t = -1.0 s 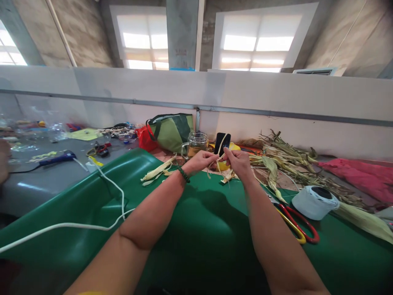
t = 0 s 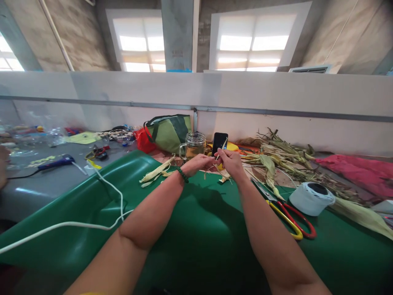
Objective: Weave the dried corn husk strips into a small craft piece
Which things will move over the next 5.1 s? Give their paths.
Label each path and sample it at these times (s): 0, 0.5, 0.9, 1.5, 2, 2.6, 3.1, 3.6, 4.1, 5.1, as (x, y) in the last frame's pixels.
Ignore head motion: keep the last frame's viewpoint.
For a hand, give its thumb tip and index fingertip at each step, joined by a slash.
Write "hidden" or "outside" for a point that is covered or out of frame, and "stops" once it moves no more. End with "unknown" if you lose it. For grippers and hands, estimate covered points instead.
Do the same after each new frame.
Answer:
thin corn husk strips: (218, 156) (212, 156) (213, 157) (210, 150) (206, 148) (204, 149) (205, 152) (203, 151) (207, 156) (206, 156)
left hand: (220, 162)/(216, 168) (217, 162)/(215, 166) (218, 166)/(214, 168) (214, 151)/(212, 150) (208, 144)/(208, 147) (209, 145)/(205, 148) (211, 152)/(207, 154) (206, 148)/(204, 152) (214, 162)/(212, 163) (208, 153)/(204, 156)
right hand: (217, 147)/(214, 157) (215, 153)/(219, 163) (216, 152)/(226, 162) (207, 156)/(210, 167) (207, 157)/(208, 165) (202, 159)/(203, 169) (210, 155)/(209, 159) (212, 152)/(213, 162) (211, 150)/(212, 158) (208, 159)/(209, 161)

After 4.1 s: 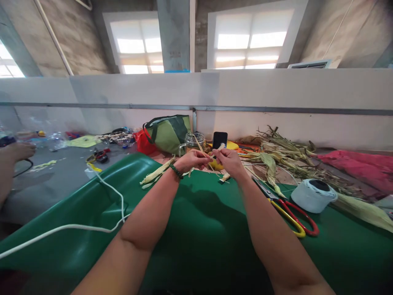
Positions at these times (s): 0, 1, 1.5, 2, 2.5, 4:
left hand: (214, 161)/(212, 162) (208, 152)/(205, 156) (212, 151)/(210, 155) (210, 151)/(206, 153) (211, 156)/(208, 158) (209, 163)/(209, 167)
right hand: (211, 150)/(212, 158) (208, 159)/(210, 161) (210, 158)/(210, 160) (206, 162)/(211, 168) (220, 152)/(216, 151) (213, 160)/(214, 163)

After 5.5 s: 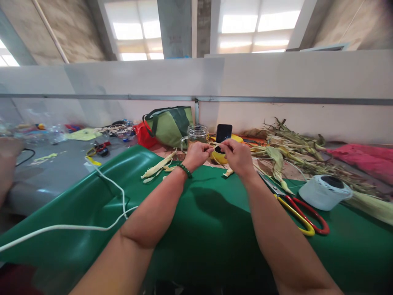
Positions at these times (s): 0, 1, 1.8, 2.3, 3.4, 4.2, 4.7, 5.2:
left hand: (213, 149)/(212, 154) (220, 146)/(218, 147) (218, 148)/(214, 149) (220, 149)/(219, 151) (215, 152)/(215, 151) (221, 148)/(211, 155) (212, 153)/(208, 156) (211, 155)/(207, 157)
right hand: (221, 144)/(218, 147) (213, 147)/(215, 152) (207, 154)/(204, 158) (216, 143)/(220, 150) (213, 151)/(216, 154) (220, 138)/(218, 144) (210, 153)/(213, 157) (212, 149)/(215, 147)

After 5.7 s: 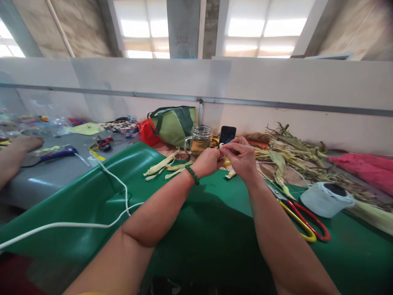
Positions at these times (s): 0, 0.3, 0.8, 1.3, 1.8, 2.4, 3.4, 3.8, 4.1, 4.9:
thin corn husk strips: (221, 149) (224, 152) (231, 157) (228, 148) (215, 139) (212, 142) (227, 146) (224, 149) stops
left hand: (220, 160)/(215, 165) (232, 163)/(223, 167) (235, 169)/(229, 171) (232, 159)/(226, 160) (224, 143)/(220, 147) (216, 138)/(212, 142) (227, 156)/(225, 156) (227, 157)/(224, 159) (225, 142)/(220, 145) (226, 156)/(221, 164)
right hand: (221, 148)/(220, 149) (226, 143)/(226, 142) (243, 135)/(243, 141) (229, 140)/(232, 150) (229, 138)/(227, 152) (211, 161)/(217, 172) (222, 147)/(222, 154) (227, 143)/(227, 151) (224, 145)/(223, 150) (227, 146)/(223, 150)

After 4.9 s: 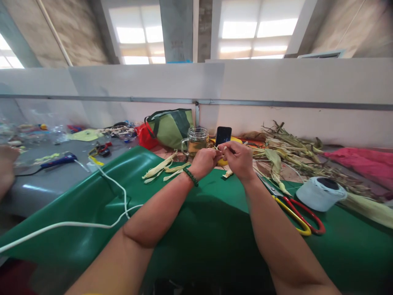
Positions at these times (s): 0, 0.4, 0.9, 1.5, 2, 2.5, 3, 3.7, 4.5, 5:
thin corn husk strips: (217, 149) (224, 154) (220, 152) (222, 153) (218, 151) (215, 149) (217, 148) (214, 144) stops
left hand: (222, 157)/(217, 164) (227, 160)/(224, 164) (229, 159)/(222, 162) (230, 157)/(225, 162) (223, 146)/(222, 157) (219, 144)/(215, 155) (223, 156)/(217, 163) (219, 145)/(218, 146) (215, 146)/(217, 139) (214, 139)/(219, 146)
right hand: (221, 146)/(218, 151) (227, 140)/(227, 143) (219, 145)/(229, 156) (230, 134)/(227, 146) (232, 132)/(227, 143) (216, 158)/(218, 164) (217, 150)/(217, 153) (213, 153)/(217, 162) (209, 153)/(210, 162) (218, 144)/(220, 144)

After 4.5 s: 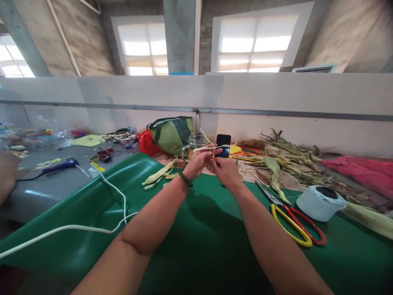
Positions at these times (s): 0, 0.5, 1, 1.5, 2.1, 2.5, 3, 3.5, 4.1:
thin corn husk strips: (213, 148) (214, 150) (217, 151) (219, 155) (216, 153) stops
left hand: (215, 153)/(217, 147) (214, 147)/(218, 153) (217, 146)/(216, 156) (218, 141)/(213, 163) (205, 134)/(213, 146) (205, 135)/(211, 152) (209, 136)/(212, 149) (218, 147)/(216, 158) (218, 154)/(214, 159)
right hand: (209, 160)/(210, 169) (218, 152)/(220, 151) (218, 157)/(219, 156) (222, 160)/(217, 161) (214, 159)/(213, 153) (214, 154)/(217, 156) (217, 152)/(216, 155) (214, 156)/(219, 157) (215, 160)/(216, 165)

